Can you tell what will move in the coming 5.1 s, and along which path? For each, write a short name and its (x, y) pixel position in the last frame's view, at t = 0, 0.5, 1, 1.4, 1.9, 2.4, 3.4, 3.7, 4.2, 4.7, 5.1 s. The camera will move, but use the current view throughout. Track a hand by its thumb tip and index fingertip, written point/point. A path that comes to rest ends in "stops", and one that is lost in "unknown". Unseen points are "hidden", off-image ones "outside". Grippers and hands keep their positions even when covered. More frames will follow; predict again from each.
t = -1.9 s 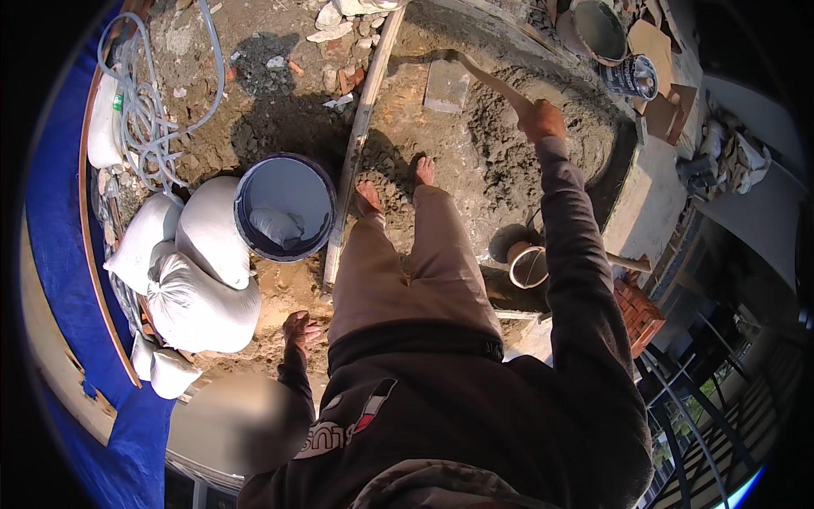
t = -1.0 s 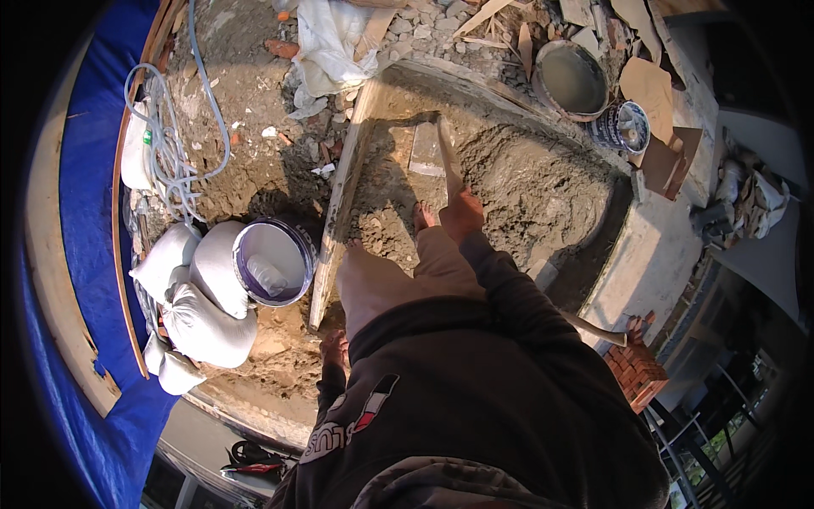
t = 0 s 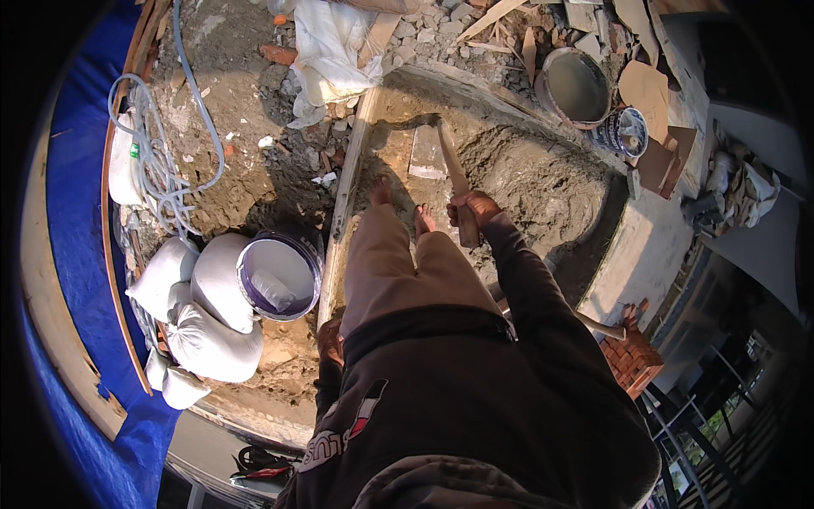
hoe with pale wooden handle: (454, 168) (476, 192) (463, 175) (452, 181) (509, 187) (455, 153) (437, 154) (501, 194) (456, 177) (483, 188) (497, 200)
left hand: (338, 323)/(336, 320) (294, 303)/(293, 301) (300, 312)/(299, 309) (289, 306)/(290, 305) (297, 301)/(298, 300) (291, 303)/(291, 302) (287, 302)/(287, 301) (286, 297)/(287, 298) (288, 307)/(289, 306) (286, 300)/(286, 299) (317, 228)/(320, 228)
right hand: (451, 199)/(451, 200) (487, 241)/(490, 231) (456, 224)/(471, 213) (467, 230)/(468, 216) (513, 245)/(519, 237) (467, 195)/(471, 188) (448, 189)/(455, 184) (521, 238)/(519, 230) (446, 211)/(462, 206) (489, 229)/(495, 222) (518, 259)/(513, 237)

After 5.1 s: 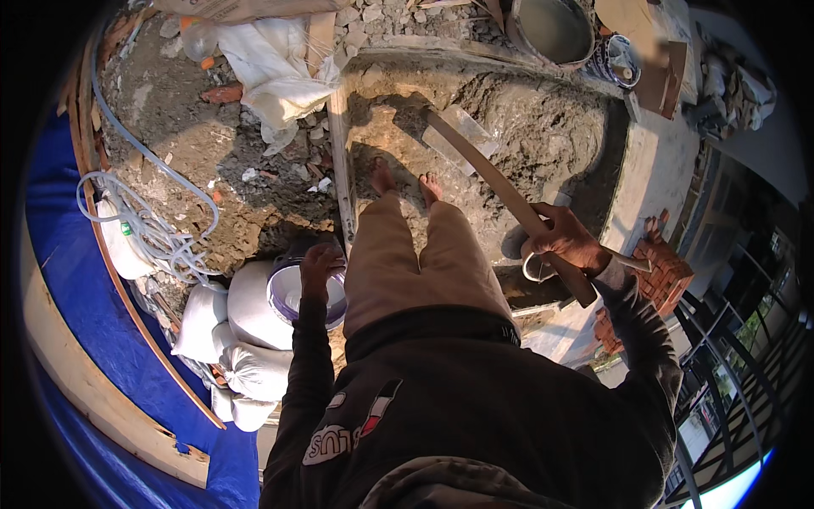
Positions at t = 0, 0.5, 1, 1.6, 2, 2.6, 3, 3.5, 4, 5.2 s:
hoe with pale wooden handle: (501, 187) (434, 200) (394, 164) (363, 163) (356, 131) (364, 121) (379, 133) (394, 148) (383, 142) (403, 186)
left hand: (332, 249)/(334, 246) (425, 163)/(423, 170) (445, 164)/(437, 157) (420, 161)/(413, 153) (404, 139)/(398, 133) (391, 121)/(384, 119) (399, 126)/(394, 126) (412, 153)/(402, 148) (395, 131)/(383, 129) (411, 192)/(400, 187)
right hand: (534, 247)/(525, 220) (526, 310)/(522, 281) (479, 234)/(483, 229) (412, 236)/(417, 227) (406, 215)/(409, 210) (399, 209)/(404, 204) (407, 239)/(410, 233) (409, 270)/(412, 267) (398, 249)/(401, 246) (412, 301)/(416, 300)

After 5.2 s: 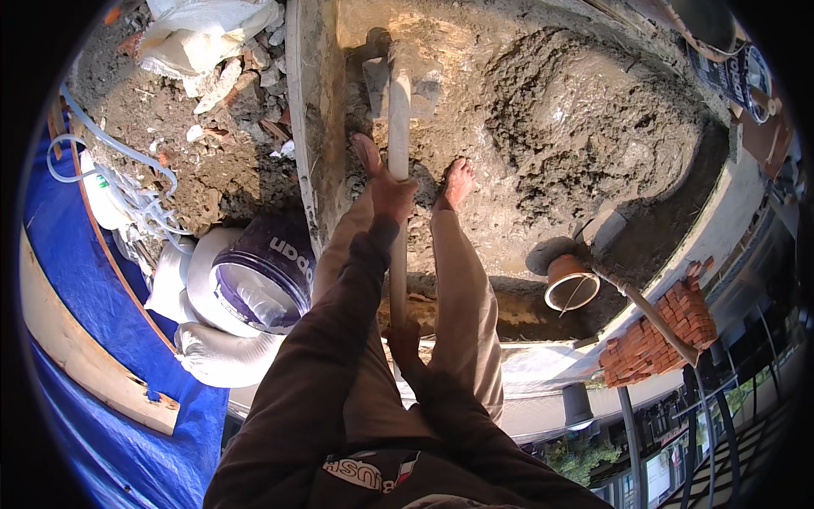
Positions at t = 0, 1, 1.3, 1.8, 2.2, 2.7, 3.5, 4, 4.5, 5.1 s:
hoe with pale wooden handle: (398, 165) (381, 170) (229, 197) (260, 370) (259, 282) (86, 208) hidden hidden hidden hidden
left hand: (408, 178)/(393, 166) (414, 216)/(400, 203) (328, 278)/(305, 255) (168, 392)/(177, 381) (188, 271)/(200, 262) (259, 327)/(266, 305) (565, 299)/(565, 289) (654, 255)/(652, 242) (659, 209)/(655, 197) (558, 286)/(558, 269)
right hand: (386, 329)/(392, 328) (386, 320)/(389, 318) (399, 294)/(398, 280) (530, 316)/(534, 296) (521, 286)/(513, 239) (101, 322)/(122, 209) unknown

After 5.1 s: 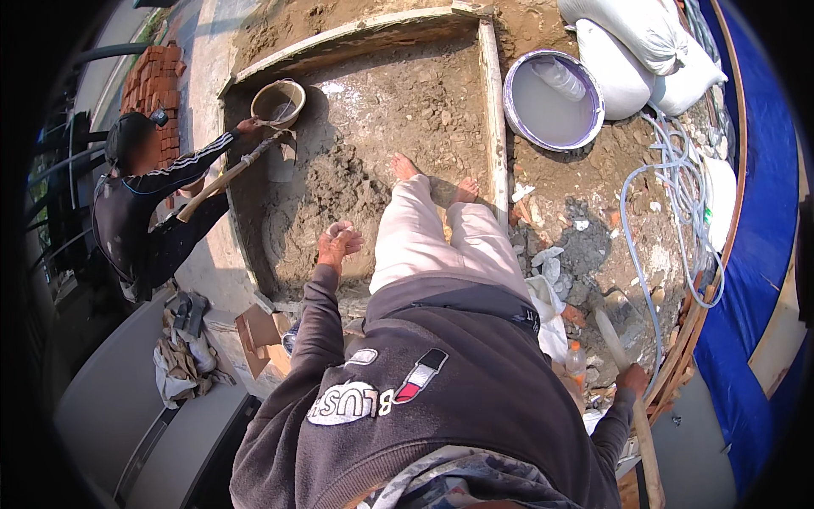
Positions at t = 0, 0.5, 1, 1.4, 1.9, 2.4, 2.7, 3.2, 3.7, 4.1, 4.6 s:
hoe with pale wooden handle: (626, 366) (644, 362) (629, 365) (629, 351) (486, 190) (364, 132) (352, 102) (402, 92) (452, 122) (454, 147) (440, 147)
left hand: (348, 229)/(348, 226) (340, 302)/(341, 300) (342, 256)/(343, 253) (343, 268)/(344, 267) (397, 187)/(406, 188) (357, 107)/(358, 114) (377, 101)/(376, 106) (437, 102)/(434, 105) (487, 149)/(483, 149) (487, 166)/(483, 169) (467, 149)/(468, 153)
right hand: (627, 373)/(630, 371) (641, 363)/(645, 360) (623, 376)/(631, 371) (632, 381)/(640, 370) (532, 275)/(538, 254) (453, 207)/(456, 195) (407, 138)/(409, 131) (462, 137)/(463, 133) (502, 196)/(505, 190) (502, 219)/(506, 206) (497, 211)/(499, 187)

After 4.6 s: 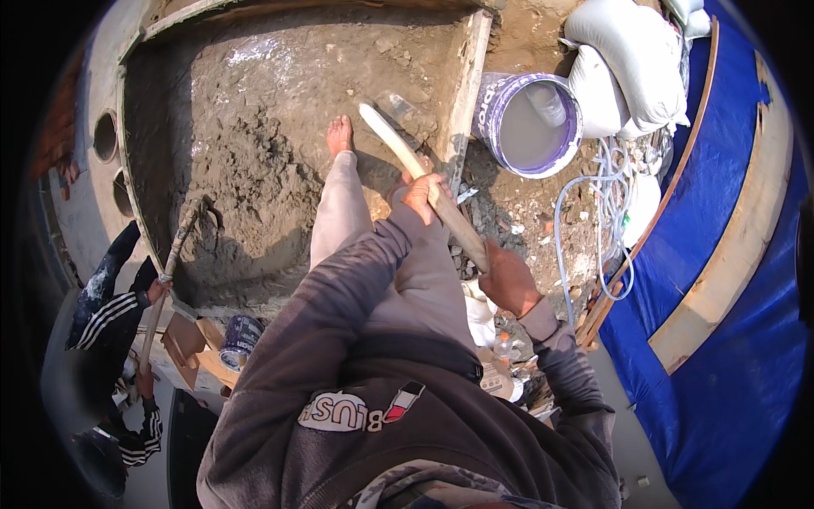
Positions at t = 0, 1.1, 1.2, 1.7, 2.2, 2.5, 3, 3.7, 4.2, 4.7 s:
hoe with pale wooden handle: (420, 176) (457, 247) (433, 222) (388, 77) (420, 97) (420, 134) (423, 178) (422, 190) (481, 254) (452, 231)
left hand: (443, 176)/(443, 178) (455, 212)/(450, 213) (414, 164)/(410, 168) (422, 85)/(420, 88) (448, 128)/(444, 131) (433, 166)/(427, 168) (435, 208)/(431, 209) (440, 204)/(434, 204) (492, 229)/(486, 231) (460, 203)/(455, 204)
right hand: (487, 275)/(490, 248) (530, 367)/(534, 356) (513, 344)/(516, 329) (463, 148)/(465, 136) (460, 194)/(466, 181) (431, 238)/(438, 226) (426, 278)/(434, 263) (435, 300)/(445, 281) (538, 395)/(542, 381) (507, 355)/(511, 343)

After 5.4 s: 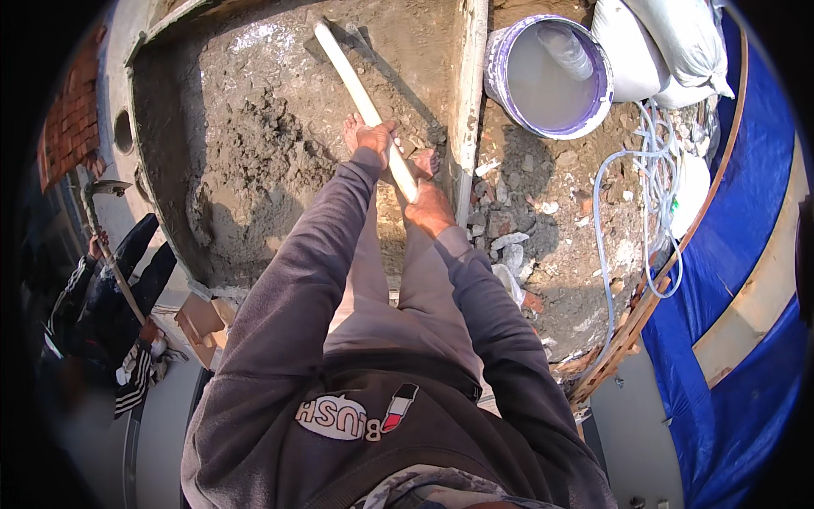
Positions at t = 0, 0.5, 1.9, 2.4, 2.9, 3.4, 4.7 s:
hoe with pale wooden handle: (366, 108) (415, 154) (421, 173) (459, 220) (496, 239) (383, 197) (405, 202)
left hand: (396, 124)/(391, 129) (454, 168)/(449, 170) (454, 171)/(454, 175) (434, 153)/(435, 161) (520, 240)/(518, 238) (392, 167)/(391, 172) (437, 208)/(437, 195)
right hand: (411, 204)/(416, 190) (481, 247)/(483, 231) (498, 263)/(502, 241) (591, 392)/(592, 364) (594, 373)/(598, 368) (477, 299)/(475, 286) (486, 272)/(484, 258)

